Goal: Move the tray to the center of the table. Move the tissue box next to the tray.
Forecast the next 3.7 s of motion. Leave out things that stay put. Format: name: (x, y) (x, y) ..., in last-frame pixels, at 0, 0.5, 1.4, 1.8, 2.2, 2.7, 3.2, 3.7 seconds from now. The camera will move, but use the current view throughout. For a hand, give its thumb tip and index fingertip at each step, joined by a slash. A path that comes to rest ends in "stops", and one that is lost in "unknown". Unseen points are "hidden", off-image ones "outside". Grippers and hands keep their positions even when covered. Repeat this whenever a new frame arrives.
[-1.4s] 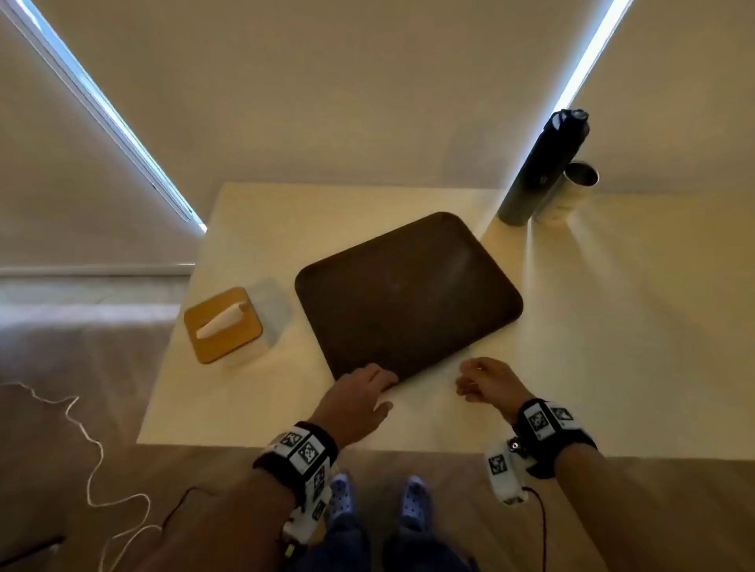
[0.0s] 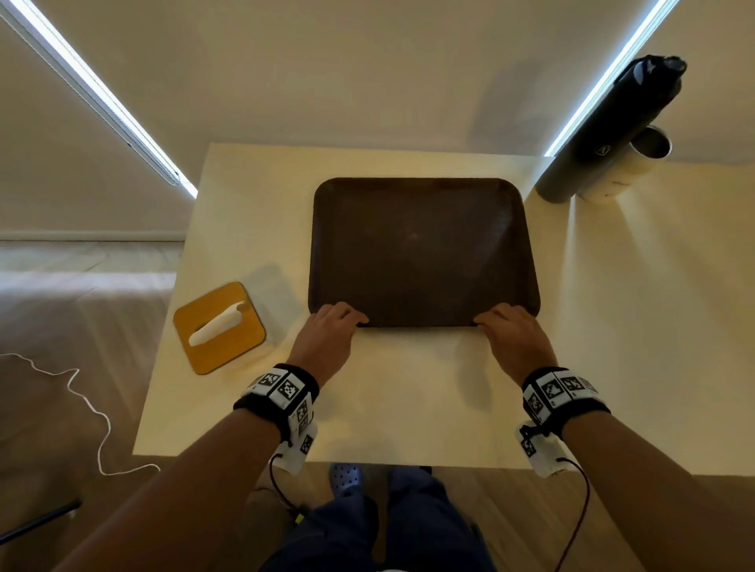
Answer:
dark brown tray: (422, 251) (421, 221) (430, 221) stops
tissue box with orange-brown lid: (219, 328) (219, 328) (219, 328) (220, 317) (233, 237) (244, 195) (245, 192) (252, 182)
left hand: (348, 331)/(363, 318) (347, 293)/(362, 284) (203, 364)/(158, 333) (219, 356)/(184, 310) (233, 272)/(202, 233) (243, 223)/(216, 190) (237, 227)/(209, 207) (221, 212)/(213, 189)
right hand: (490, 337)/(482, 321) (484, 299)/(478, 290) (247, 345)/(259, 310) (251, 324)/(251, 304) (257, 250)/(256, 231) (263, 211)/(279, 181) (277, 205)/(276, 186) (279, 207)/(279, 192)

